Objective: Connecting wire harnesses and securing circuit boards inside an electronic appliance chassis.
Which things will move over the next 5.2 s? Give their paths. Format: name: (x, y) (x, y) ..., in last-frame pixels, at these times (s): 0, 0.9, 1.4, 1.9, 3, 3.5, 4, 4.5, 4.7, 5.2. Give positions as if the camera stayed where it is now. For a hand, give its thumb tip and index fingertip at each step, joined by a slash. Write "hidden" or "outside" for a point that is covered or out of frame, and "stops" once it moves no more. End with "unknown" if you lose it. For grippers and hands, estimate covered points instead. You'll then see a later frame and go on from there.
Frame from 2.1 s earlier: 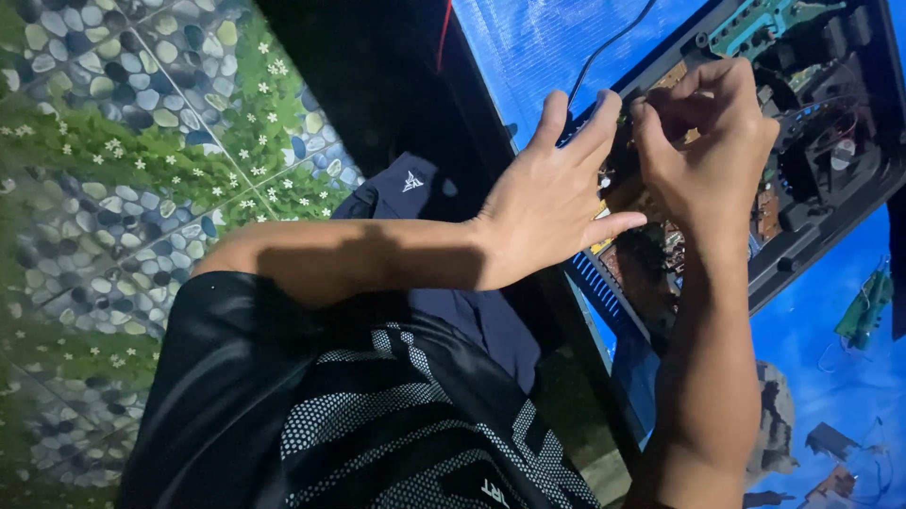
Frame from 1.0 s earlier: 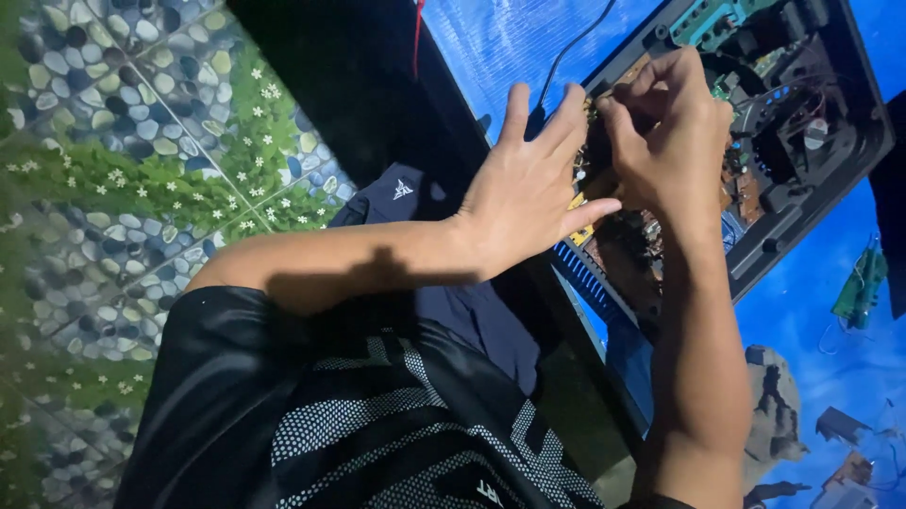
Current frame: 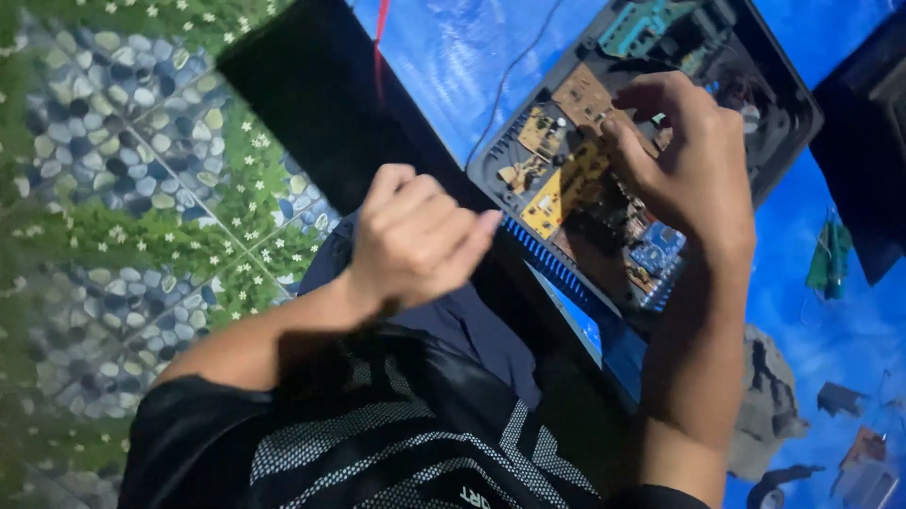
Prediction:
left hand: (492, 207)/(463, 237) (392, 226)/(369, 220) (393, 224)/(366, 218) (392, 223)/(366, 219) (390, 225)/(367, 222) (382, 220)/(368, 218) (359, 213)/(342, 213) (342, 220)/(323, 224) (357, 237)/(332, 225) (424, 251)/(382, 245)
right hand: (615, 127)/(632, 92) (513, 174)/(527, 159) (522, 139)/(530, 112) (520, 173)/(518, 118) (530, 136)/(538, 127) (684, 237)/(722, 210) (708, 340)/(723, 334) (728, 312)/(754, 299) (735, 316)/(746, 309) (729, 321)/(731, 320)

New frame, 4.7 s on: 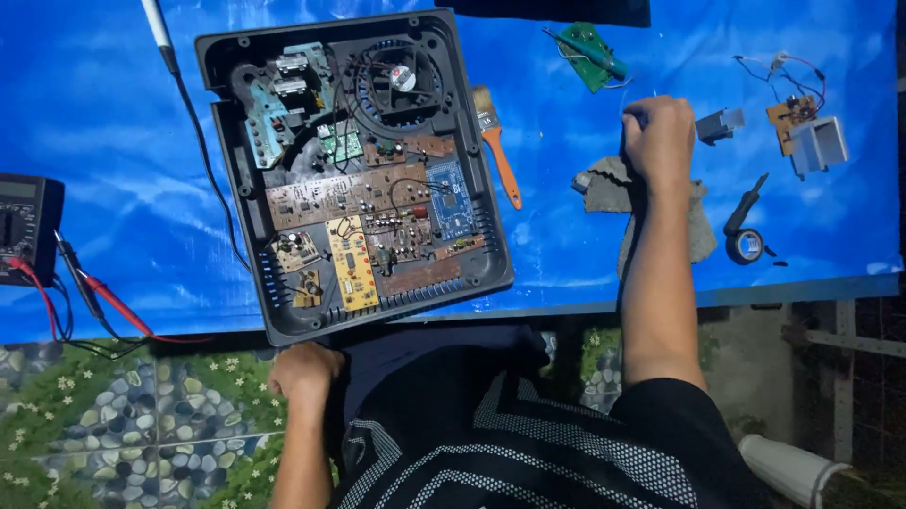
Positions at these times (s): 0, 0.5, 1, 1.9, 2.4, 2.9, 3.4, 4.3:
short thin white wire: (626, 102) (628, 110) (425, 329) (380, 328) (420, 339) (417, 337) (405, 331) (402, 335)
left hand: (333, 364)/(312, 375) (357, 348)/(338, 365) (410, 338)/(400, 297) (382, 318)/(385, 350) (423, 340)/(422, 366) (418, 344)/(415, 368) stops
right hand: (629, 121)/(631, 106) (635, 125)/(635, 123) (478, 312)/(466, 309) (429, 344)/(421, 323) (452, 351)/(443, 343) (469, 319)/(468, 311) (439, 328)/(430, 310) (450, 229)/(441, 198)

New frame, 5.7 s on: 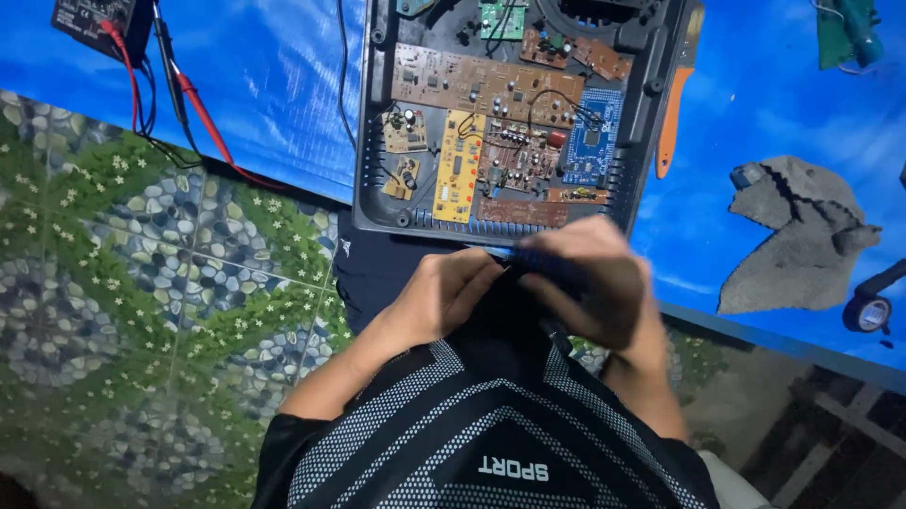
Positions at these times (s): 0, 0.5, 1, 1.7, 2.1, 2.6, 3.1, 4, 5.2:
short thin white wire: (507, 266) (511, 273) (513, 278) (519, 286) (520, 287) (511, 289) (510, 290) (510, 291) (504, 281)
left hand: (498, 267)/(491, 294) (504, 271)/(498, 280) (497, 273)/(499, 281) (496, 290)/(494, 301) (496, 291)/(496, 299) (488, 286)/(485, 299) (488, 281)/(476, 303) (492, 280)/(469, 307) (498, 279)/(480, 306)
right hand: (521, 280)/(525, 255) (519, 275)/(517, 266) (529, 275)/(528, 273) (537, 277)/(539, 279) (539, 281)/(539, 280) (539, 285)/(535, 282) (539, 293)/(531, 288) (526, 251)/(533, 212) (519, 285)/(510, 278)

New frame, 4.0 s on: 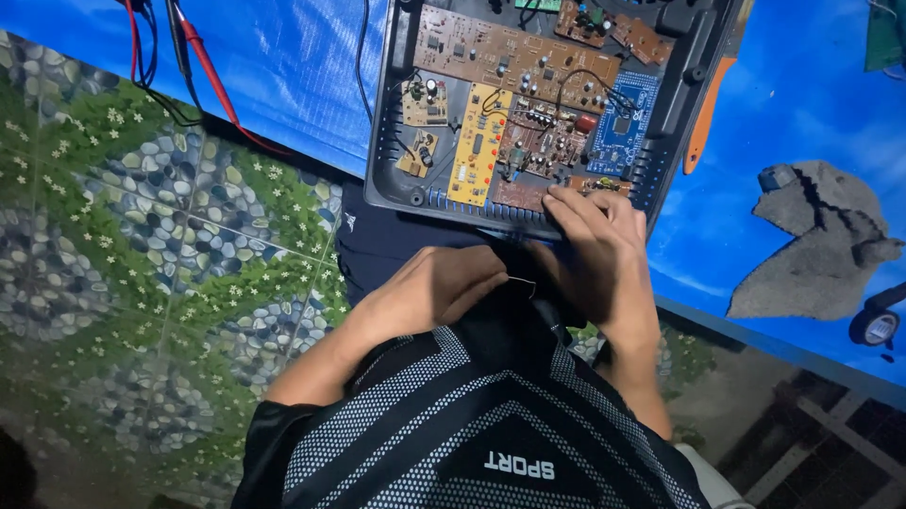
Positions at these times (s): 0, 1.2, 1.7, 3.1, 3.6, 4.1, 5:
short thin white wire: (524, 281) (516, 269) (516, 282) (520, 267) (521, 254) (620, 51) hidden
left hand: (506, 268)/(479, 294) (512, 268)/(490, 294) (508, 277)/(489, 297) (503, 266)/(508, 273) (509, 265)/(512, 266) (502, 188)/(493, 151) (605, 82)/(535, 36)
right hand: (535, 239)/(548, 200) (529, 274)/(521, 267) (527, 283)/(521, 277) (538, 269)/(533, 261) (532, 258)/(530, 254) (625, 84)/(623, 77) outside

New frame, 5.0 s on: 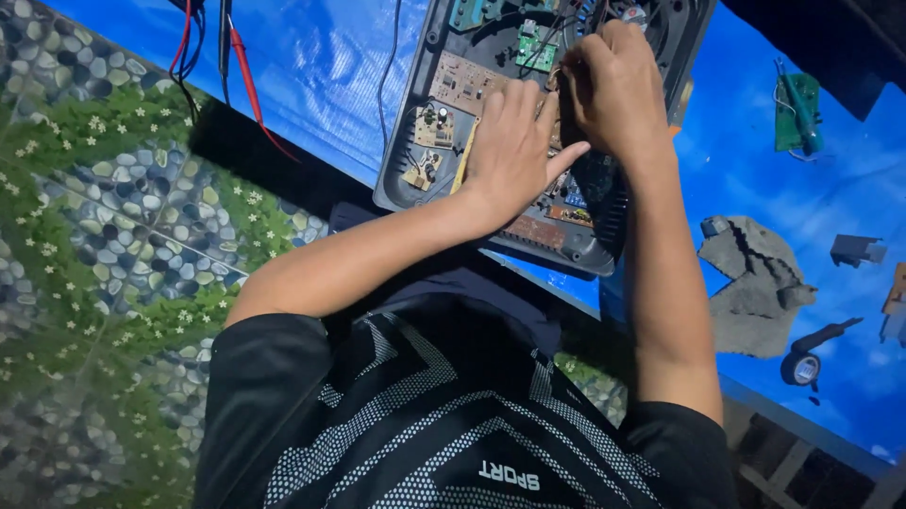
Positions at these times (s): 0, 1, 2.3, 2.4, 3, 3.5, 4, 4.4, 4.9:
left hand: (585, 137)/(533, 95) (592, 131)/(534, 102) (598, 140)/(541, 126) (599, 139)/(541, 124) (596, 139)/(540, 122) (593, 142)/(538, 125) (591, 143)/(537, 133) stops
right hand: (569, 63)/(576, 59) (568, 66)/(569, 56) (582, 55)/(572, 48) (590, 52)/(573, 37) (577, 49)/(566, 37) (577, 53)/(567, 41) (582, 65)/(570, 52) (578, 65)/(565, 51) (571, 78)/(568, 63)

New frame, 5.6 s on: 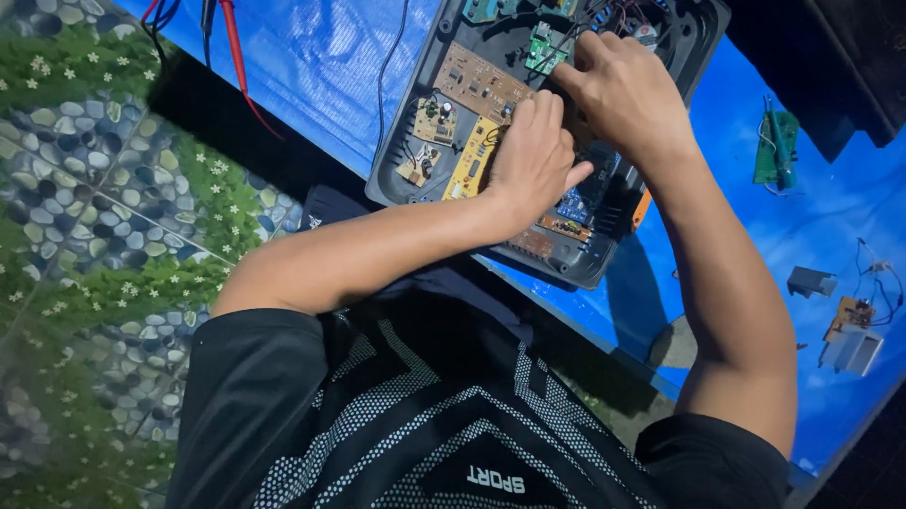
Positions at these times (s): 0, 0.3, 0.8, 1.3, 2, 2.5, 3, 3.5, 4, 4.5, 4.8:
left hand: (588, 158)/(535, 140) (586, 159)/(536, 144) (585, 157)/(535, 146) (585, 158)/(535, 144) (591, 157)/(534, 146) (596, 159)/(540, 140) (615, 189)/(574, 110) (455, 97)/(414, 46) (408, 98)/(380, 58) (405, 100)/(388, 74) (405, 105)/(395, 85)
right hand: (577, 94)/(576, 76) (571, 90)/(570, 74) (569, 89)/(566, 74) (571, 98)/(570, 79) (573, 104)/(566, 82) (575, 97)/(560, 74) (590, 95)/(584, 70) (608, 94)/(601, 85) (618, 89)/(607, 86) (625, 85)/(616, 77) (685, 64)/(676, 53)

